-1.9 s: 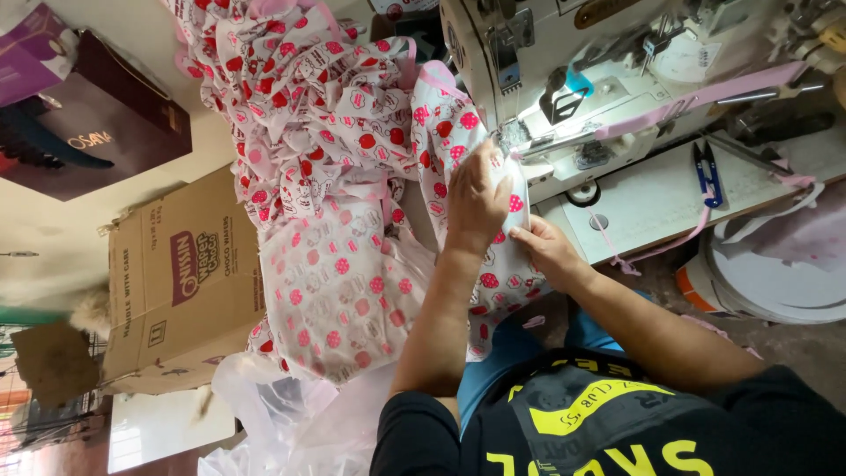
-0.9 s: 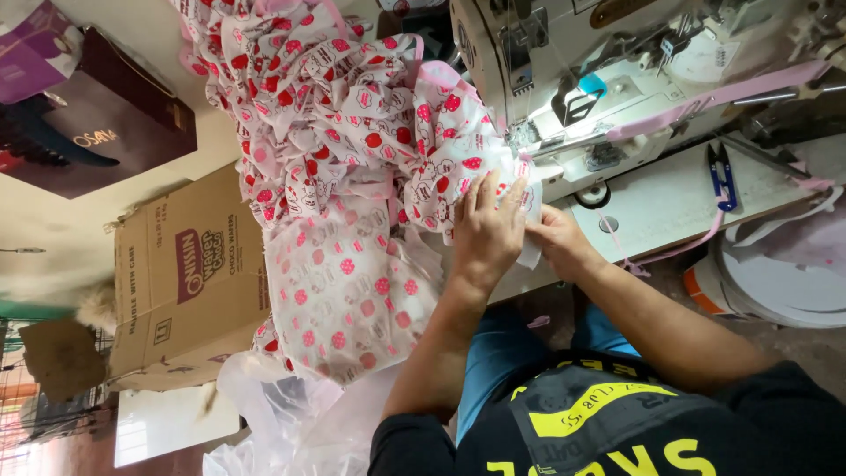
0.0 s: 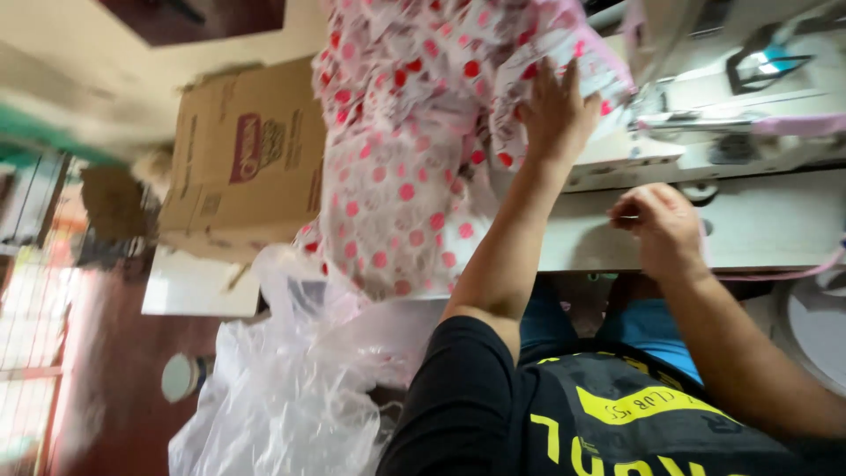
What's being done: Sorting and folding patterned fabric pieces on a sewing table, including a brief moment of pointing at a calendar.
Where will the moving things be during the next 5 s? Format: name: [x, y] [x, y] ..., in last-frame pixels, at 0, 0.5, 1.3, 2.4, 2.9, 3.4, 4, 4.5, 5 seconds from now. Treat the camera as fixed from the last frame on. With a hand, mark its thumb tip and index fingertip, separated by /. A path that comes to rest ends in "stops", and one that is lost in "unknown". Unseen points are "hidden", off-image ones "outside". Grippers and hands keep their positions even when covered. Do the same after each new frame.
white strawberry-print fabric piece: [558, 90] [548, 113] [548, 113] [548, 113] hidden hidden hidden hidden hidden
white strawberry-print fabric piece: [397, 205] [398, 208] [521, 354] [522, 188] [533, 204] [581, 181] [555, 181] [540, 141] [554, 146]
left hand: [590, 102]/[570, 69] [461, 262]/[461, 263] [427, 346]/[448, 321] [626, 178]/[639, 159] [609, 179]/[621, 174] [582, 259]/[606, 231] [560, 171]/[569, 142] [625, 193]/[634, 168] [591, 146]/[603, 126]
right hand: [635, 194]/[628, 204] [554, 221]/[551, 227] [677, 368]/[669, 371] [625, 185]/[620, 192] [640, 179]/[636, 186] [663, 187]/[658, 195] [608, 192]/[601, 186] [610, 190]/[609, 186] [620, 181]/[607, 179]

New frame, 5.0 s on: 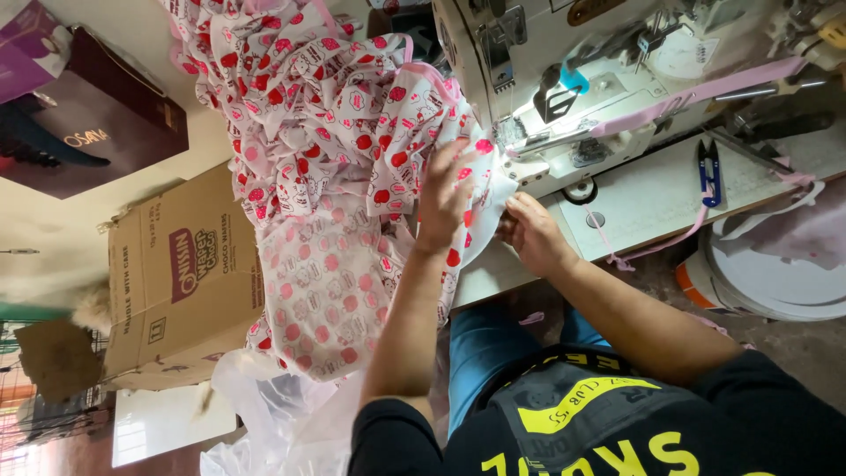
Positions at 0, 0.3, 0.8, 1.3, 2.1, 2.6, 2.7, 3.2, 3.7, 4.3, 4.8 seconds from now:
white strawberry-print fabric piece: [449, 185] [458, 185] [451, 198] [445, 190] [470, 189] [466, 196] [467, 188] [456, 150] [428, 136] [438, 155] [438, 155]
white strawberry-print fabric piece: [324, 284] [324, 284] [324, 284] [324, 284] [324, 284] [324, 284] [324, 284] [324, 284] [324, 284] [324, 284] [285, 302]
left hand: [472, 178]/[476, 160] [461, 240]/[481, 231] [419, 207]/[426, 188] [514, 189]/[505, 162] [451, 270]/[460, 258] [419, 247]/[443, 230] [416, 216]/[436, 200] [443, 154]/[451, 130] [495, 172]/[476, 141] [399, 219]/[400, 211] [342, 321]/[347, 324]
right hand: [510, 199]/[500, 200] [500, 212]/[492, 211] [501, 216]/[495, 207] [512, 221]/[510, 214] [525, 218]/[522, 216] [560, 227]/[549, 226] [556, 223]/[545, 223] [503, 213]/[500, 206] [517, 199]/[516, 207] [553, 218]/[554, 227] [396, 297]/[388, 296]

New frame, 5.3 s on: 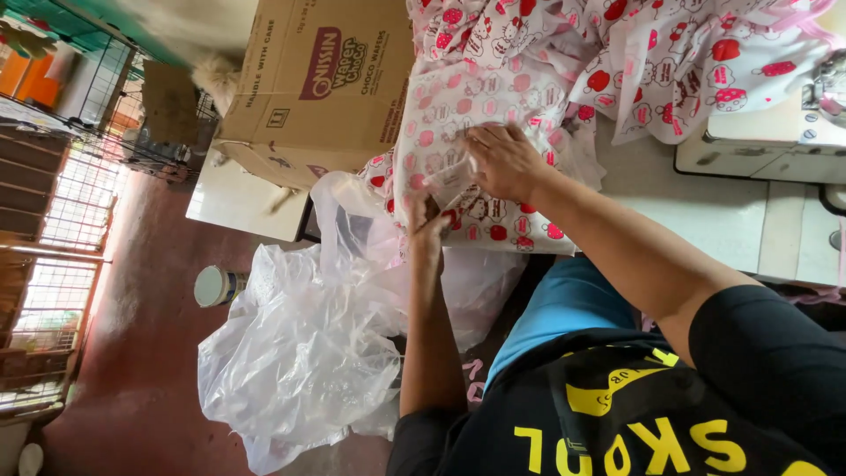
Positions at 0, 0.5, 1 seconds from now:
right hand: [471, 173]/[463, 144] [491, 160]/[482, 156] [450, 198]/[458, 182]

